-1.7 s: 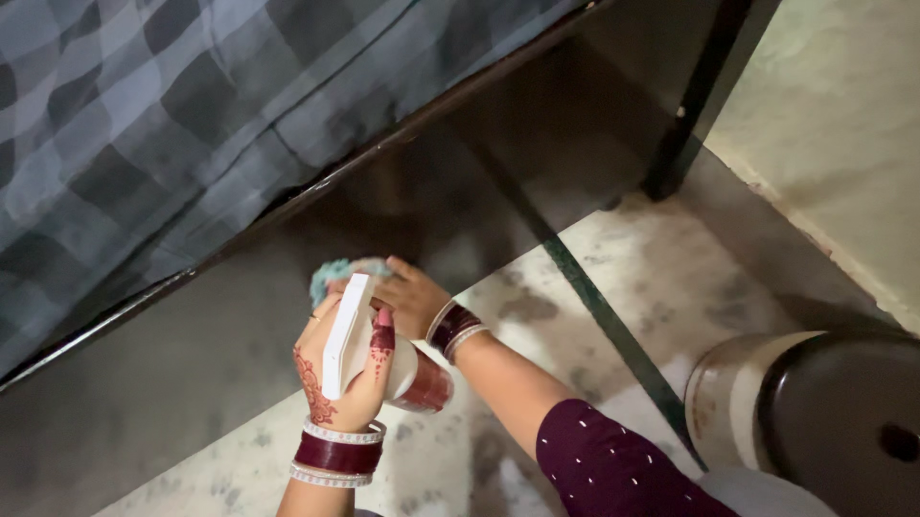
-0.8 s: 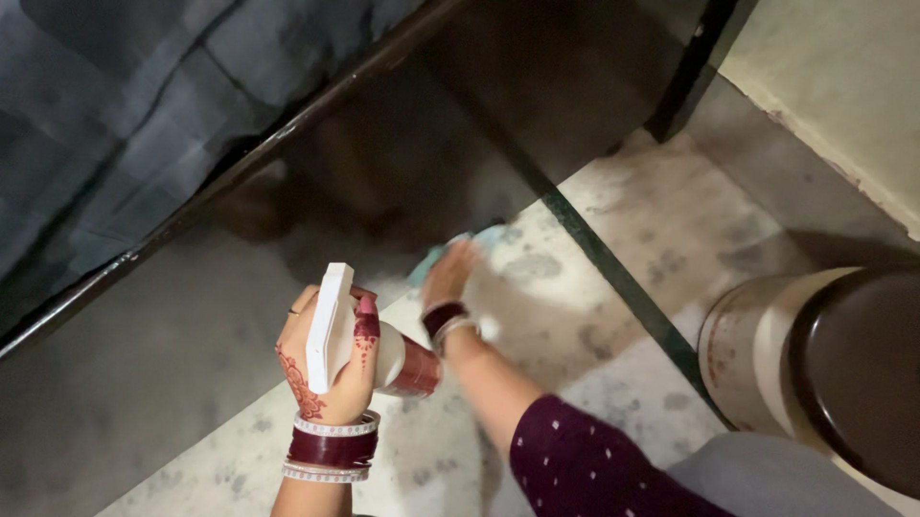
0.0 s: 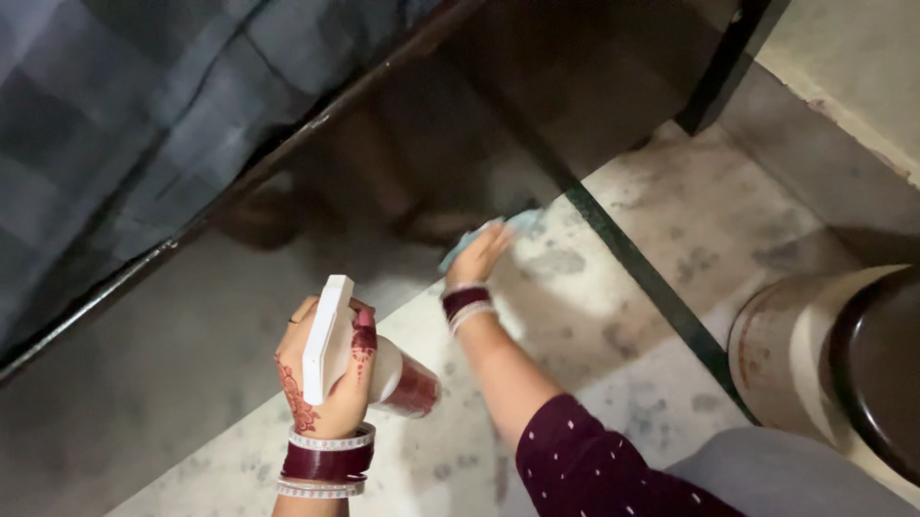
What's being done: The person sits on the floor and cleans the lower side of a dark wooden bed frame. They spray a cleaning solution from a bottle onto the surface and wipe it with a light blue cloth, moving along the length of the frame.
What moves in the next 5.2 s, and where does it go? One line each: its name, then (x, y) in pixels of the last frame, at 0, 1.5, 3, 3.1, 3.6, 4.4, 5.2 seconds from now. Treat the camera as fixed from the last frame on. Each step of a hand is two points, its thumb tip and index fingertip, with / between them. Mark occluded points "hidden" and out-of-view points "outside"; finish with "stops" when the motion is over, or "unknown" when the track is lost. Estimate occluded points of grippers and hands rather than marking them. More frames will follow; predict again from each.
white spray bottle with red label: (385, 373) (423, 379) (423, 378) (423, 380) (425, 377) (538, 368) outside
light blue cloth: (489, 234) (553, 174) (614, 136) (599, 150) (478, 259) (730, 170) (500, 384)
left hand: (373, 316)/(364, 313) (414, 323)/(407, 315) (411, 332)/(404, 320) (409, 332)/(402, 319) (408, 331)/(398, 317) (525, 299)/(514, 285) (424, 483)/(384, 443)
right hand: (495, 227)/(510, 225) (574, 158)/(579, 157) (688, 102)/(670, 109) (673, 119)/(643, 129) (532, 232)/(494, 236) (819, 125)/(772, 99) (515, 287)/(475, 270)

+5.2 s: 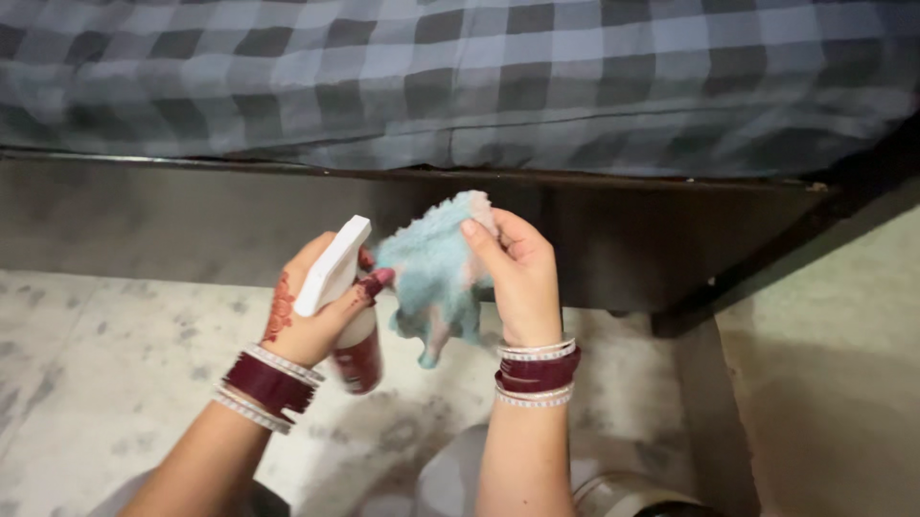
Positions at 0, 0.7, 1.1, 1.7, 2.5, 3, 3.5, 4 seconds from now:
white spray bottle with red label: (351, 327) (339, 352) (336, 359) (333, 331) (255, 328) (257, 338) (297, 349) (348, 333)
light blue cloth: (434, 270) (399, 314) (487, 305) (454, 315) (461, 313) (462, 313) (457, 304) (454, 298)
left hand: (372, 284)/(370, 254) (335, 279)/(320, 245) (346, 301)/(333, 297) (354, 303)/(341, 304) (235, 264)/(224, 278) (226, 277)/(217, 289) (299, 312)/(292, 309) (362, 326)/(352, 321)
right hand: (469, 227)/(460, 216) (400, 315)/(400, 310) (504, 261)/(484, 256) (468, 269)/(454, 274) (478, 268)/(461, 272) (475, 268)/(462, 273) (474, 260)/(462, 264) (468, 252)/(455, 257)

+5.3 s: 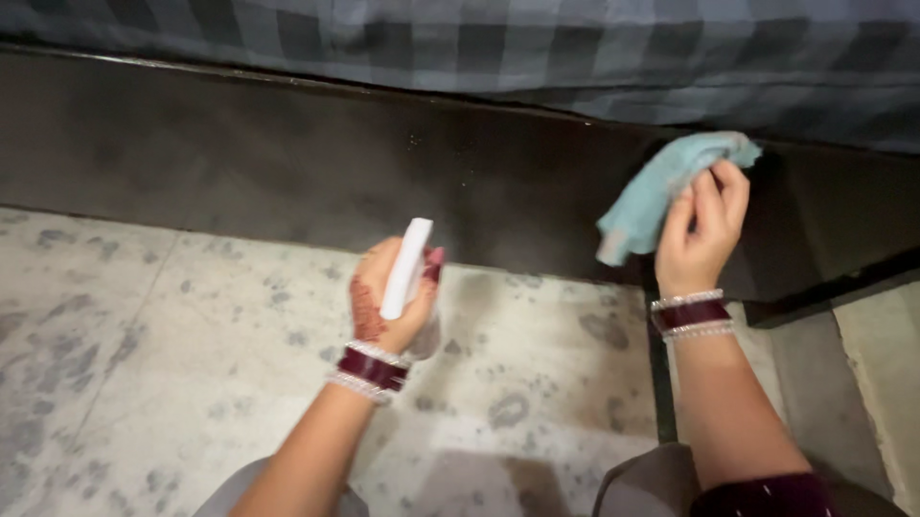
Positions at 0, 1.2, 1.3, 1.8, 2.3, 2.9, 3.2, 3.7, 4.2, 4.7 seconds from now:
white spray bottle with red label: (417, 302) (214, 292) (166, 298) (192, 336) (205, 348) (297, 367) stops
light blue cloth: (668, 187) (486, 128) (456, 124) (344, 163) (370, 236) (511, 287) (595, 307) (507, 322) (479, 311) (518, 318)
left hand: (427, 277)/(424, 254) (349, 256)/(335, 258) (332, 259)/(321, 262) (315, 324)/(288, 319) (327, 335)/(288, 333) (334, 406)/(271, 408) (277, 371)/(270, 354) (482, 319)/(479, 309) (449, 281)/(444, 265) (438, 294)/(467, 269)
right hand: (686, 194)/(692, 176) (440, 172)/(447, 121) (413, 168)/(410, 115) (328, 204)/(306, 168) (362, 267)/(336, 246) (513, 305)/(486, 297) (551, 325)/(543, 322) (535, 296)/(523, 288) (529, 297)/(532, 273) (563, 310)/(556, 290)

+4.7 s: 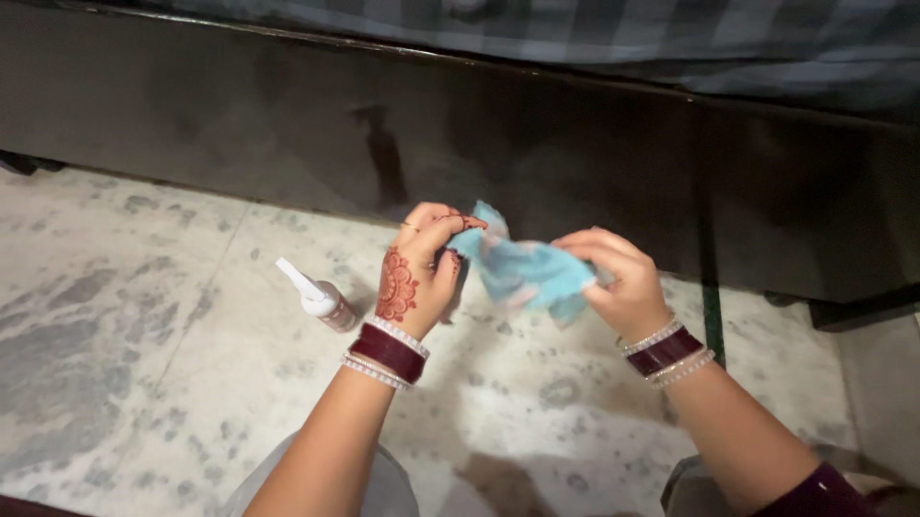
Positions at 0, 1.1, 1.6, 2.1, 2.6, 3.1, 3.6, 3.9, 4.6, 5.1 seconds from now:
light blue cloth: (526, 270) (563, 283) (541, 273) (510, 259) (642, 178) (638, 101) (634, 101) (577, 83) (387, 158) (454, 234)
left hand: (449, 248)/(476, 222) (505, 289)/(493, 279) (480, 255)/(485, 249) (505, 270)/(507, 251) (474, 263)/(484, 244) (413, 235)/(421, 223) (345, 251)/(356, 234) (271, 235)/(272, 209) (322, 253)/(306, 211) (324, 259)/(311, 214)
right hand: (572, 262)/(564, 243) (609, 233)/(595, 214) (602, 241)/(588, 232) (591, 265)/(567, 254) (665, 190)/(672, 142) (588, 149)/(615, 88) (587, 128)/(602, 83) (532, 118)/(538, 63) (396, 192)/(352, 163) (471, 260)/(441, 245)

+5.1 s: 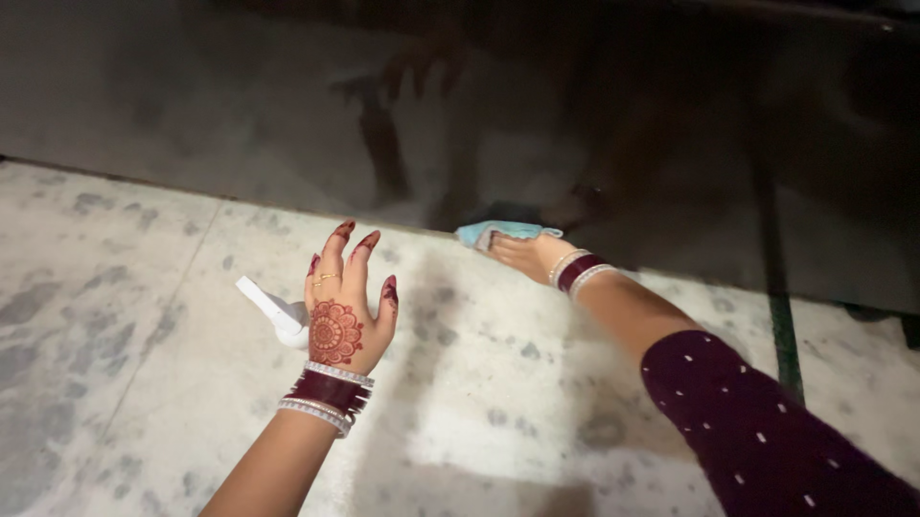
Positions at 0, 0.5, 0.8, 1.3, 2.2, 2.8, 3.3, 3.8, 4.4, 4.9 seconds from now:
light blue cloth: (503, 233) (600, 90) (549, 161) (556, 200) (553, 185) (811, 213) (510, 233) (577, 244) (602, 245) (484, 219)
left hand: (389, 284)/(374, 234) (389, 284)/(379, 235) (392, 285)/(383, 236) (395, 285)/(389, 238) (418, 281)/(417, 234) (459, 224)/(439, 143) (450, 236)/(435, 148) (446, 237)/(445, 146) (459, 246)/(453, 149) (451, 246)/(456, 161)
right hand: (522, 261)/(488, 246) (566, 131)/(550, 86) (535, 191)/(512, 153) (560, 224)/(531, 195) (539, 213)/(525, 184) (764, 209)/(818, 210) (513, 266)/(492, 229) (599, 263)/(577, 251) (619, 271)/(595, 259) (496, 250)/(485, 236)

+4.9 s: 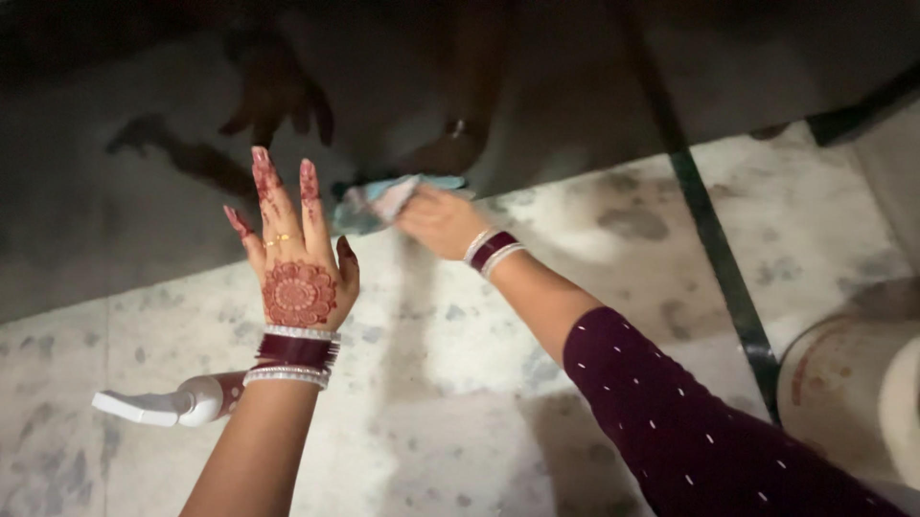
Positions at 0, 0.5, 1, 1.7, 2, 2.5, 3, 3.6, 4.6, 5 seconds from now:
light blue cloth: (388, 201) (622, 144) (559, 155) (566, 145) (550, 137) (564, 142) (566, 146) (551, 163) (558, 138) (543, 147)
left hand: (343, 244)/(302, 159) (372, 247)/(357, 173) (384, 254)/(369, 184) (388, 260)/(370, 189) (400, 254)/(386, 184) (400, 254)/(384, 184) (401, 255)/(389, 184) (403, 252)/(386, 181) stops
right hand: (411, 228)/(395, 217) (590, 156)/(631, 147) (531, 173)/(551, 152) (556, 148)/(553, 147) (545, 142)/(537, 143) (557, 145)/(559, 142) (560, 143)/(550, 144) (549, 153)/(543, 153) (556, 137)/(560, 125) (545, 142)/(542, 135)

